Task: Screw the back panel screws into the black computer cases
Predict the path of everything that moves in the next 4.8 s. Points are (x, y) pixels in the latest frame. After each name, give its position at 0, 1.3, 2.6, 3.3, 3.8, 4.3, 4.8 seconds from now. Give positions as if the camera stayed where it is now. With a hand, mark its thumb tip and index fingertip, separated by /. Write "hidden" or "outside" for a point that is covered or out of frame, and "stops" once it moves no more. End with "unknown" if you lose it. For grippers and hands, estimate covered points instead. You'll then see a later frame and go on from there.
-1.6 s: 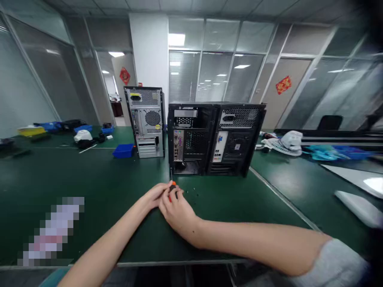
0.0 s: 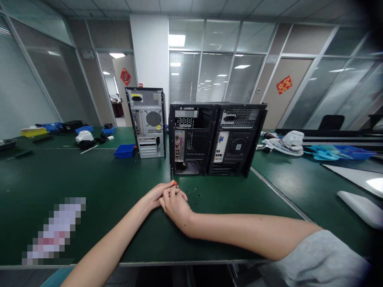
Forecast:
right hand: (170, 200)/(168, 198) (173, 195)/(171, 191) (177, 199)/(174, 188) (175, 197)/(176, 187) (174, 194)/(179, 188) (176, 193)/(179, 191) (176, 192)/(182, 191)

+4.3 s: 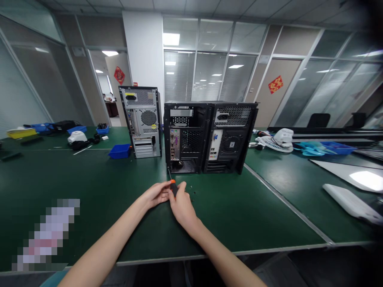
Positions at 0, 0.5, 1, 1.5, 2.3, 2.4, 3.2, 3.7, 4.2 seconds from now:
right hand: (172, 191)/(175, 188) (172, 189)/(177, 189) (172, 187)/(178, 190) (175, 185)/(177, 191) (176, 187)/(175, 192) (176, 187)/(174, 192) (176, 187)/(170, 189) (175, 187)/(169, 188) (174, 188)/(167, 188)

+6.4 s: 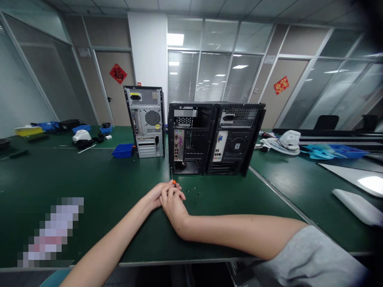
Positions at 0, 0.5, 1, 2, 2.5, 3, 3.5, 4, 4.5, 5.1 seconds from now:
right hand: (172, 197)/(165, 190) (170, 196)/(169, 191) (169, 196)/(168, 190) (171, 193)/(169, 186) (172, 194)/(169, 186) (172, 194)/(170, 185) (172, 196)/(170, 185) (172, 196)/(170, 186) (171, 197)/(171, 188) (171, 193)/(174, 187)

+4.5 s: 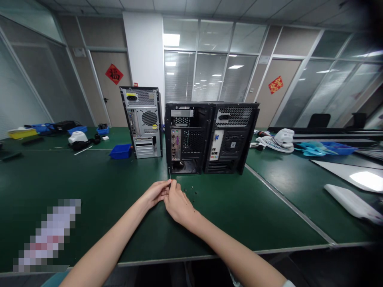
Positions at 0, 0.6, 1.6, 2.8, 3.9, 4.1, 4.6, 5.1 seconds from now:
orange and black screwdriver: (171, 180) (172, 186) stops
right hand: (169, 196)/(169, 188) (168, 192)/(171, 186) (169, 186)/(175, 186) (175, 188)/(178, 187) (176, 189)/(172, 185) (177, 189)/(173, 184) stops

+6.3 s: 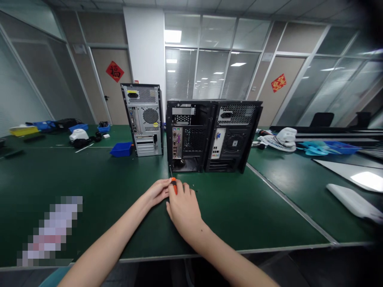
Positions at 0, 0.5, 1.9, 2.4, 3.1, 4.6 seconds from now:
right hand: (172, 199)/(167, 187) (165, 194)/(159, 186) (174, 188)/(172, 181) stops

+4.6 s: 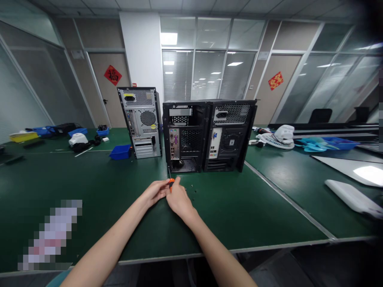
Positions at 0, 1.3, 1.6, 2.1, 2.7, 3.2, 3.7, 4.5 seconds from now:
right hand: (169, 189)/(171, 183) (171, 184)/(174, 184) (172, 182)/(174, 184) (172, 181)/(173, 186) (173, 183)/(172, 186) (174, 183)/(171, 182) (174, 185)/(170, 185) (160, 197)/(158, 187)

